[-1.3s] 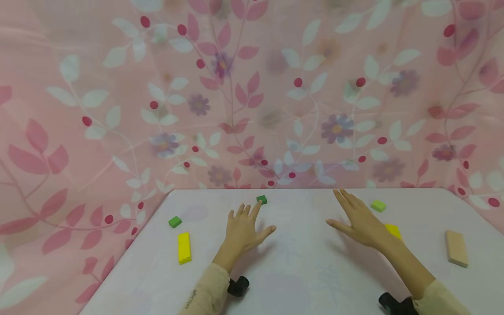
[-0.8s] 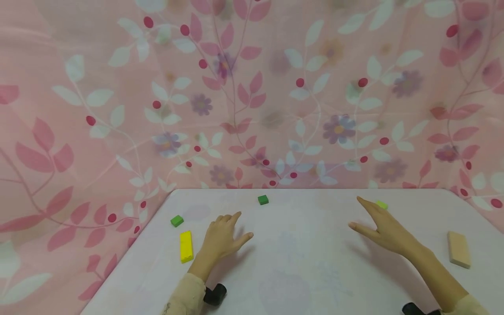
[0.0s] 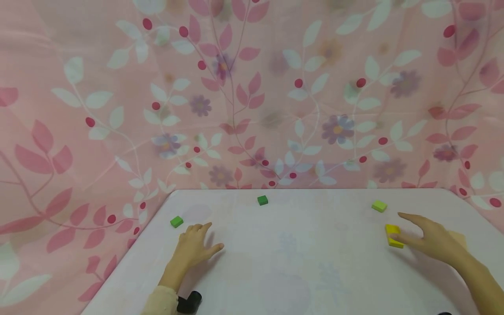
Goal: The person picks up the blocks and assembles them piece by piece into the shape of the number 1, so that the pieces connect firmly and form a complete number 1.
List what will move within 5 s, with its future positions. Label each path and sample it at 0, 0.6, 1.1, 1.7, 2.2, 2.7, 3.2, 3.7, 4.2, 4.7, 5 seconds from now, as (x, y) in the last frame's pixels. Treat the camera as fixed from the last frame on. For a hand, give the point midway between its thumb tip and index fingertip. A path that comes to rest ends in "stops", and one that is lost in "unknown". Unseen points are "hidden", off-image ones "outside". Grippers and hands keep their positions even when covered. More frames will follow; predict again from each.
long yellow block: (186, 246) (186, 246) (186, 246) (187, 246) (186, 246) (190, 248) (196, 248) (199, 249) (199, 252) (199, 253) (201, 249)
left hand: (214, 235) (205, 244) (197, 248) (186, 249) (185, 249) (188, 251) (195, 251) (197, 252) (195, 254) (189, 256) (190, 254)
right hand: (396, 227) (404, 230) (393, 234) (392, 239) stops

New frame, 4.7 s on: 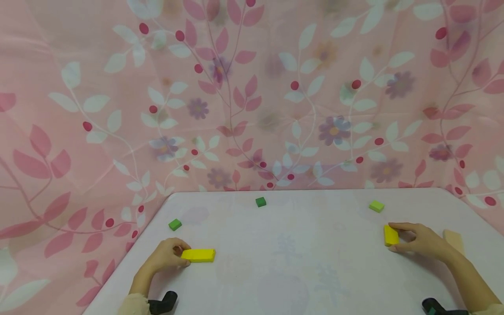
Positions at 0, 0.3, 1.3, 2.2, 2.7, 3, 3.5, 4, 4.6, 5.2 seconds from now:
long yellow block: (198, 255) (199, 251) (218, 243) (244, 237) (256, 236) (260, 235) (269, 233) (278, 234) (288, 240) (297, 244)
left hand: (187, 259) (189, 257) (206, 248) (233, 240) (244, 240) (248, 238) (257, 236) (266, 238) (278, 243) (286, 249)

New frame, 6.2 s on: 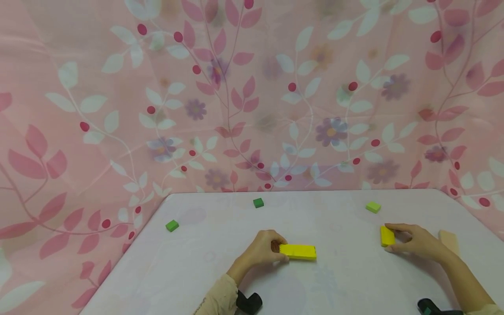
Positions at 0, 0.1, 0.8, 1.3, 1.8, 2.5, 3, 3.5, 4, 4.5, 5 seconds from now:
short yellow block: (387, 236) (387, 236) (387, 236) (387, 236) (387, 236) (376, 230) (359, 226) (342, 221) (325, 219) (314, 221) (305, 224)

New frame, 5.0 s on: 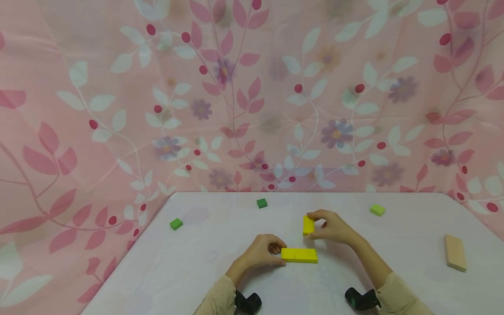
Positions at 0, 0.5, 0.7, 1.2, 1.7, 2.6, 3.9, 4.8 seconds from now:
short yellow block: (309, 226) (303, 228) (301, 231) (299, 236) (299, 237) stops
right hand: (305, 227) (300, 230) (298, 233) (297, 238) (296, 239) (299, 239) (298, 238) (323, 234)

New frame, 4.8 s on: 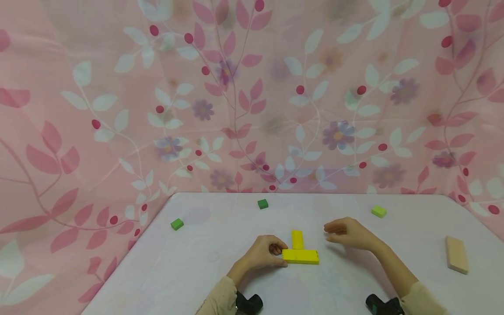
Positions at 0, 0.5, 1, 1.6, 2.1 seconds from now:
right hand: (324, 235) (345, 237) (363, 234) (382, 234) (401, 231)

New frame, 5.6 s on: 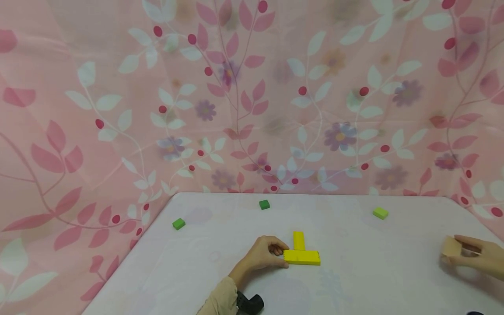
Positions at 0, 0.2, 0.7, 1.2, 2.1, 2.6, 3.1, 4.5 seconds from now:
plain wooden block: (450, 249) (441, 244) (424, 234) (402, 231) (381, 226) (365, 218) (349, 217) (318, 216)
right hand: (453, 247) (443, 241) (424, 235) (403, 234) (381, 226) (365, 218) (350, 217) (318, 217)

